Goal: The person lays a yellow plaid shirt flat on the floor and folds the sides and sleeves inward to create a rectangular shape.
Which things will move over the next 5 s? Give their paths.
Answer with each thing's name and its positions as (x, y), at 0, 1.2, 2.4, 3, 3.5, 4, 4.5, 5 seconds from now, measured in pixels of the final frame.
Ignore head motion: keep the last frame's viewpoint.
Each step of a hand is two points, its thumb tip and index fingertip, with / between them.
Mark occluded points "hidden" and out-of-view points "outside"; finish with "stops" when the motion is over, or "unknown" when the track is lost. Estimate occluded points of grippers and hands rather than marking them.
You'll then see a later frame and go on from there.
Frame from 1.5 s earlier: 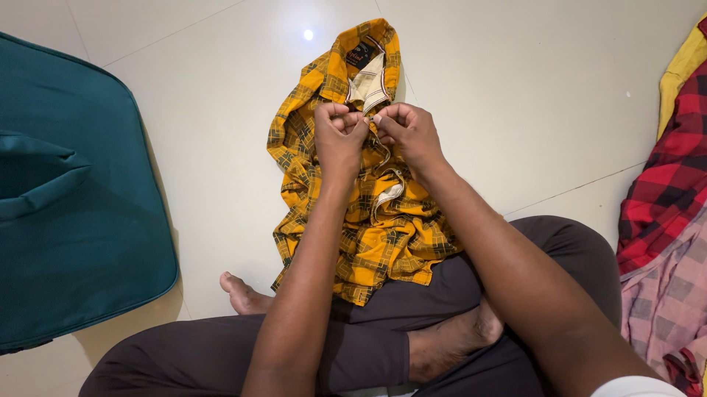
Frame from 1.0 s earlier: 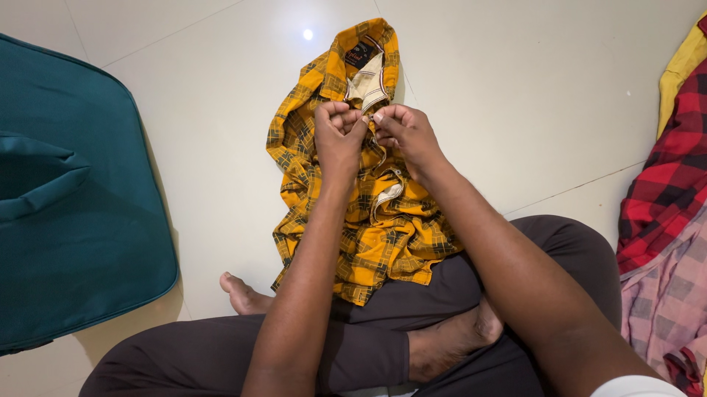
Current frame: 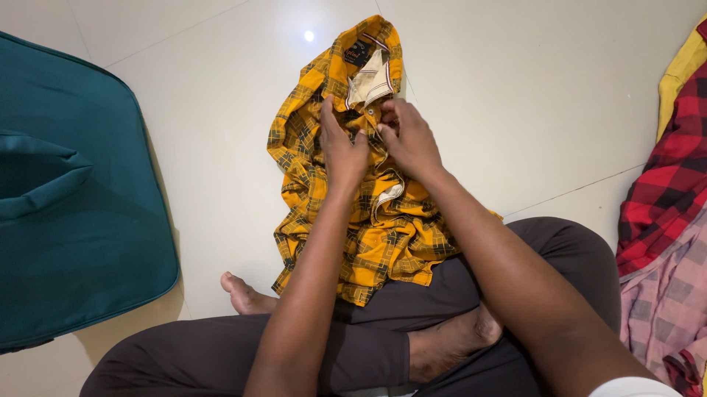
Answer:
yellow plaid shirt: (365, 193) (353, 188) (337, 155) (320, 157) (327, 157) (330, 150) (330, 157) (326, 127)
left hand: (364, 131)/(324, 91) (349, 136)/(328, 106) (294, 69)/(274, 50) (312, 215)/(293, 181) (357, 211)/(326, 195) (319, 192)/(320, 199) (328, 205)/(323, 203) (264, 188)/(261, 181)
right hand: (380, 125)/(384, 107) (366, 149)/(366, 120) (383, 134)/(392, 128) (395, 128)/(401, 134) (419, 146)/(433, 154) (460, 106)/(454, 98) (396, 148)/(399, 140) (395, 173)/(394, 161)

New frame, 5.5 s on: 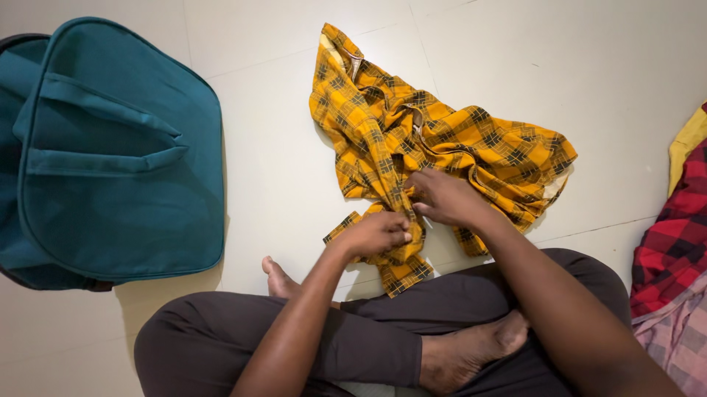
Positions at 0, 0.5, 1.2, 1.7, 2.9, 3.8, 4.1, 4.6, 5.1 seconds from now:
yellow plaid shirt: (420, 149) (435, 151) (415, 143) (394, 134) (399, 156) (412, 149) (415, 152) (426, 221) (431, 117)
left hand: (409, 238)/(405, 237) (366, 201)/(383, 166) (250, 151)/(282, 138) (211, 149)/(248, 116) (277, 154)/(289, 149) (237, 157)/(266, 143) (270, 162)/(274, 152) (235, 220)/(245, 222) (300, 62)/(269, 11)
right hand: (416, 208)/(413, 187) (390, 215)/(387, 204) (421, 186)/(422, 182) (476, 112)/(477, 110) (538, 156)/(547, 159) (641, 95)/(644, 82) (601, 150)/(601, 136) (657, 198)/(658, 199) (603, 63)/(635, 44)

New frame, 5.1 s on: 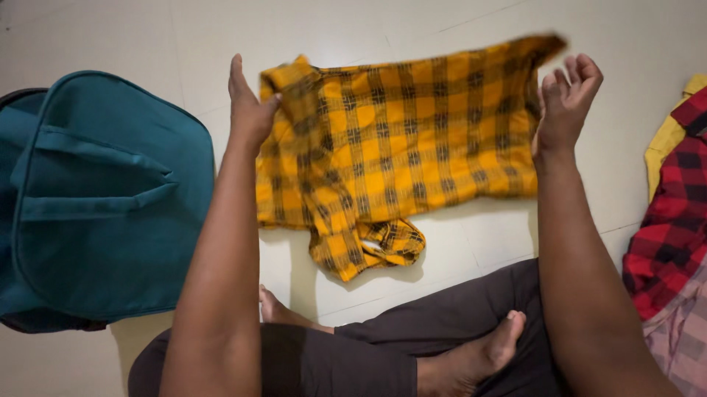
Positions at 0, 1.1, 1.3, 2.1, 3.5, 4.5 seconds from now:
yellow plaid shirt: (398, 141) (391, 148) (391, 146) (393, 154) (392, 167) (388, 179)
left hand: (272, 100)/(241, 58) (379, 258)/(369, 256) (405, 277)/(371, 241) (323, 211)/(320, 208) (312, 189)/(292, 167) (320, 300)/(314, 296)
right hand: (545, 83)/(570, 65) (478, 194)/(501, 174) (483, 178)/(489, 178) (373, 347)/(360, 333) (533, 138)/(534, 138) (529, 216)/(539, 227)

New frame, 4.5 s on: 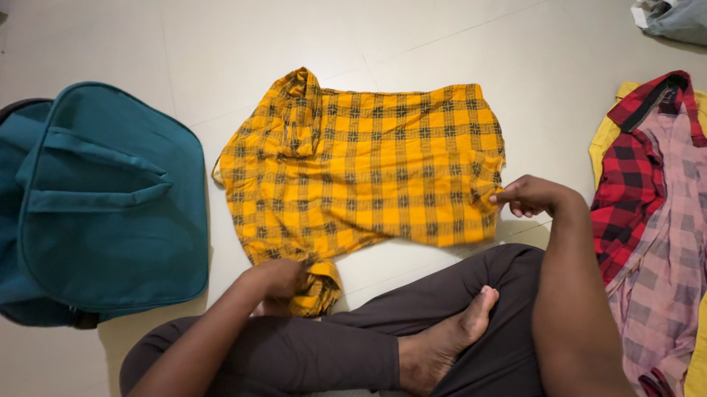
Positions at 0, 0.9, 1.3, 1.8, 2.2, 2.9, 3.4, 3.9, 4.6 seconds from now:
yellow plaid shirt: (365, 171) (362, 177) (357, 171) (357, 169) (354, 154) (371, 158) (372, 156) (381, 162) (383, 162)
left hand: (304, 287)/(298, 285) (325, 263)/(336, 249) (323, 251)/(330, 238) (321, 245)/(327, 238) (315, 242)/(323, 229) (273, 200)/(248, 193) (257, 203)/(247, 206) (271, 224)/(261, 232) (300, 166)/(293, 144)
right hand: (494, 200)/(505, 210) (442, 129)/(452, 106) (439, 91)/(451, 72) (454, 73)/(454, 72) (467, 53)/(468, 43) (499, 185)/(509, 197) (518, 184)/(523, 189) (506, 225)/(515, 218) (458, 158)/(473, 138)

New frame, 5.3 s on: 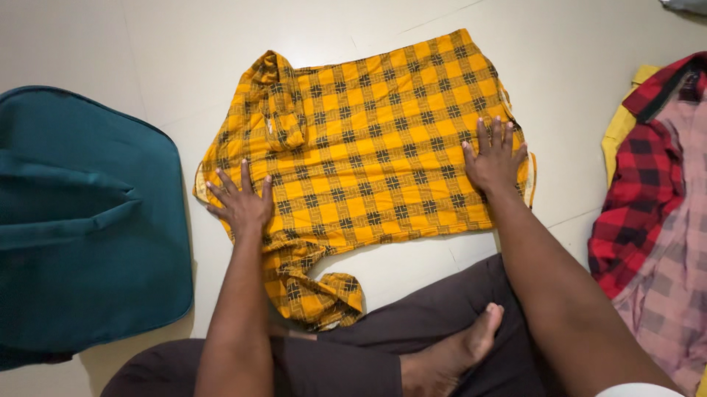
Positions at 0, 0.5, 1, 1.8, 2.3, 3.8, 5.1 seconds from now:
yellow plaid shirt: (370, 157) (375, 172) (384, 168) (377, 169) (364, 173) (390, 170) (372, 162)
teal duffel bag: (86, 226) (86, 226) (86, 226) (48, 226) (68, 230) stops
left hand: (268, 178)/(243, 161) (286, 182)/(254, 167) (274, 56)/(267, 57) (194, 219)/(195, 194) (215, 205)/(181, 211) (296, 313)/(298, 284) (299, 271)/(295, 260)
right hand: (467, 145)/(483, 121) (477, 191)/(498, 178) (435, 169)/(444, 160) (453, 179)/(459, 161) (523, 168)/(530, 170) (434, 243)/(432, 230) (446, 207)/(439, 200)

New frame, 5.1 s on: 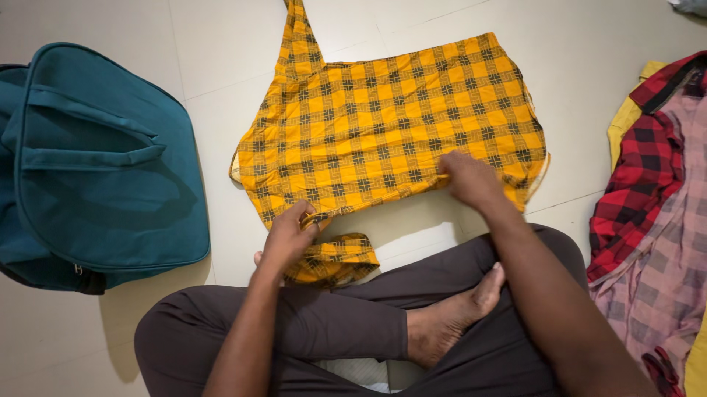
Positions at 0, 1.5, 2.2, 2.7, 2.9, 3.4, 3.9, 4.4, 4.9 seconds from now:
yellow plaid shirt: (387, 135) (393, 126) (380, 121) (382, 122) (378, 123) stops
left hand: (316, 226)/(313, 217) (268, 191)/(269, 183) (260, 154)/(261, 152) (260, 166)/(260, 171) (262, 167)/(263, 168) (263, 161)/(257, 163) stops
right hand: (453, 179)/(446, 172) (531, 168)/(528, 162) (511, 111)/(516, 117) (534, 122)/(537, 124) (520, 134)/(524, 123) (537, 143)/(548, 122) (552, 108)/(557, 103) (557, 133)/(559, 128) (495, 117)/(499, 103)

